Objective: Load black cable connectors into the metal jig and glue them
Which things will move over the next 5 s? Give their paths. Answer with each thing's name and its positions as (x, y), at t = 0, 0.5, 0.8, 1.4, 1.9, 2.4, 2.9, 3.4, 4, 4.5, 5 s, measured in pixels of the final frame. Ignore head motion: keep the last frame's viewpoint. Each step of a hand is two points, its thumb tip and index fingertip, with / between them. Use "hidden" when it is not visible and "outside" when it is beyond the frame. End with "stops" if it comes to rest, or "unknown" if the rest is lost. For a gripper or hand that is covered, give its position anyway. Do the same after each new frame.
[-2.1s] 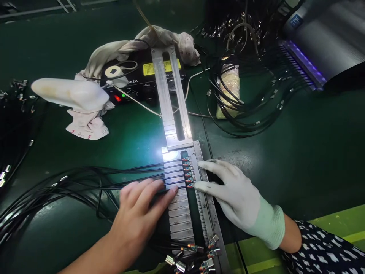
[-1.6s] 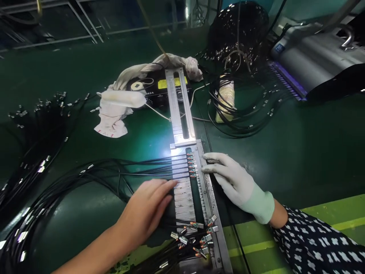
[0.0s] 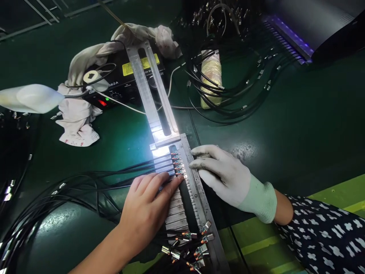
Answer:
black cable with metal connector: (125, 186) (127, 186) (124, 188) (120, 187) (119, 187) (130, 183) (141, 179) stops
black cable with metal connector: hidden hidden hidden hidden hidden hidden (149, 193) (146, 184) stops
black cable with metal connector: hidden hidden hidden hidden hidden hidden hidden hidden hidden (151, 229) (150, 196)
left hand: (166, 191)/(180, 179) (160, 198)/(172, 184) (160, 199)/(173, 184) (164, 196)/(173, 173) (168, 183)/(173, 161) (162, 189)/(165, 171) (143, 212)/(152, 209) (138, 200)/(158, 184) (142, 203)/(159, 182) (148, 241)/(156, 240) (150, 204)/(164, 192)
right hand: (203, 170)/(191, 167) (202, 170)/(190, 167) (202, 169)/(190, 167) (201, 169)/(190, 169) (186, 176)/(185, 154) (183, 161)/(181, 147) (200, 158)/(192, 148) (197, 161)/(188, 150) (202, 168)/(192, 163) (206, 178)/(197, 174) (205, 175)/(196, 171)

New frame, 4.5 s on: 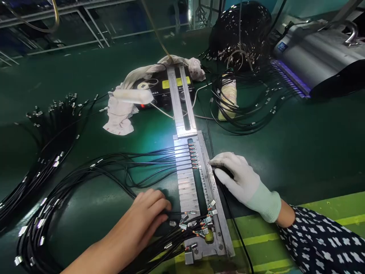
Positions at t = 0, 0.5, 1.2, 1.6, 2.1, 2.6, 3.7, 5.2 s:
black cable with metal connector: (163, 212) (166, 183) (163, 179) (163, 179) (163, 179) (163, 179) hidden hidden
black cable with metal connector: hidden hidden hidden (171, 223) (159, 196) (166, 187) (165, 181) (163, 176)
left hand: (166, 214)/(171, 215) (171, 184)/(184, 176) (170, 184)/(183, 173) (180, 232)/(191, 225) (152, 202)/(158, 196) (170, 193)/(185, 184) (169, 184)/(183, 177) (137, 210)/(135, 217)
right hand: (219, 171)/(211, 167) (217, 169)/(210, 165) (216, 166)/(209, 164) (211, 232)/(215, 209) (204, 196)/(211, 202) (214, 165)/(213, 155) (214, 164)/(212, 157) (214, 168)/(211, 166)

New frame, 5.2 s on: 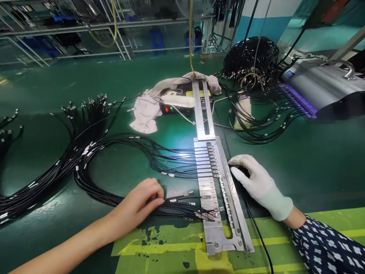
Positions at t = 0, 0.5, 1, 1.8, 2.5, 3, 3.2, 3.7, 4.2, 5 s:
black cable with metal connector: (157, 199) (168, 185) (170, 179) (163, 182) (165, 181) (162, 182) (162, 182) (162, 182) (162, 182) hidden
black cable with metal connector: hidden hidden hidden hidden hidden (179, 193) (180, 188) (183, 186) stops
left hand: (163, 199)/(160, 206) (196, 186)/(201, 186) (201, 183)/(208, 179) (191, 192)/(201, 183) (201, 187)/(208, 180) (190, 194)/(193, 196) (197, 189)/(203, 189) (198, 189)/(207, 183) (193, 191)/(207, 184) (178, 193)/(182, 190)
right hand: (233, 168)/(230, 167) (237, 170)/(232, 167) (239, 171)/(230, 168) (240, 184)/(225, 177) (238, 177)/(227, 171) (243, 183)/(231, 177) (242, 182)/(231, 177) (240, 181)/(231, 177) (242, 193)/(223, 183) (239, 187)/(223, 185)

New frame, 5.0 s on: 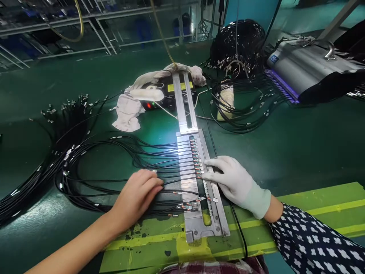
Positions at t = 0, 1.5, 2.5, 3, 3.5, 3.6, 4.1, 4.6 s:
black cable with metal connector: (157, 189) (162, 182) (174, 175) (176, 173) (176, 173) (176, 173) (176, 174) (171, 179)
left hand: (159, 189)/(163, 185) (160, 188)/(170, 183) (168, 192)/(184, 181) (172, 191)/(185, 182) (168, 195)/(183, 183) (169, 195)/(183, 183) (167, 196)/(184, 183) (173, 199)/(187, 192)
right hand: (219, 178)/(202, 178) (221, 179)/(203, 178) (221, 173)/(210, 162) (222, 178)/(209, 170) (222, 179)/(210, 172) (221, 178)/(210, 173) stops

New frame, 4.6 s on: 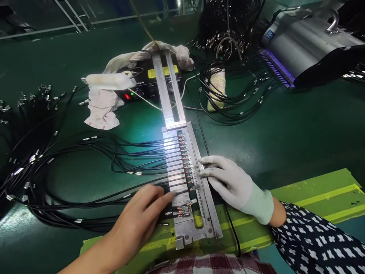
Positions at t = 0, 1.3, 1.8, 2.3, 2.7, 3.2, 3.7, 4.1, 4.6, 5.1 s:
black cable with metal connector: (159, 198) (154, 196) (154, 185) (154, 185) hidden hidden hidden hidden hidden hidden
black cable with metal connector: hidden hidden (147, 226) (153, 192) (154, 189) stops
left hand: (160, 205)/(175, 195) (159, 209)/(170, 195) (154, 221)/(154, 229) (161, 194)/(174, 185) (163, 194)/(178, 185) (159, 200)/(175, 185) (160, 205)/(169, 201) (162, 200)/(175, 192) (157, 202)/(175, 190) (174, 225)/(179, 222)
right hand: (212, 178)/(200, 175) (197, 170)/(192, 157) (196, 162)/(195, 146) (204, 162)/(198, 153) (203, 162)/(198, 156) (203, 162)/(198, 158) (208, 180)/(200, 176) (208, 179)/(200, 173) (210, 178)/(199, 175) (214, 198)/(199, 195)

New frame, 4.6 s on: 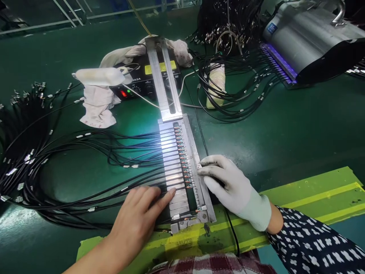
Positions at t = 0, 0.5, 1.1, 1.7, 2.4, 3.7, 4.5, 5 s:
black cable with metal connector: hidden (151, 231) (141, 220) (148, 204) (151, 202) (152, 208) (152, 208) hidden
black cable with metal connector: hidden hidden hidden hidden (161, 223) (154, 211) (153, 223) (153, 223)
black cable with metal connector: hidden hidden (157, 233) (157, 233) (157, 233) (157, 233) (96, 246) (148, 224)
left hand: (156, 202)/(174, 190) (173, 225)/(178, 223) (130, 229)/(134, 212) (158, 208)/(171, 197) (151, 213)/(171, 198) (161, 213)/(179, 206) (87, 257)/(96, 257) (165, 225)/(174, 224)
right hand: (210, 178)/(198, 175) (214, 198)/(199, 195) (199, 207)/(197, 205) (210, 183)/(205, 172) (212, 188)/(199, 186) (213, 191)/(201, 190) stops

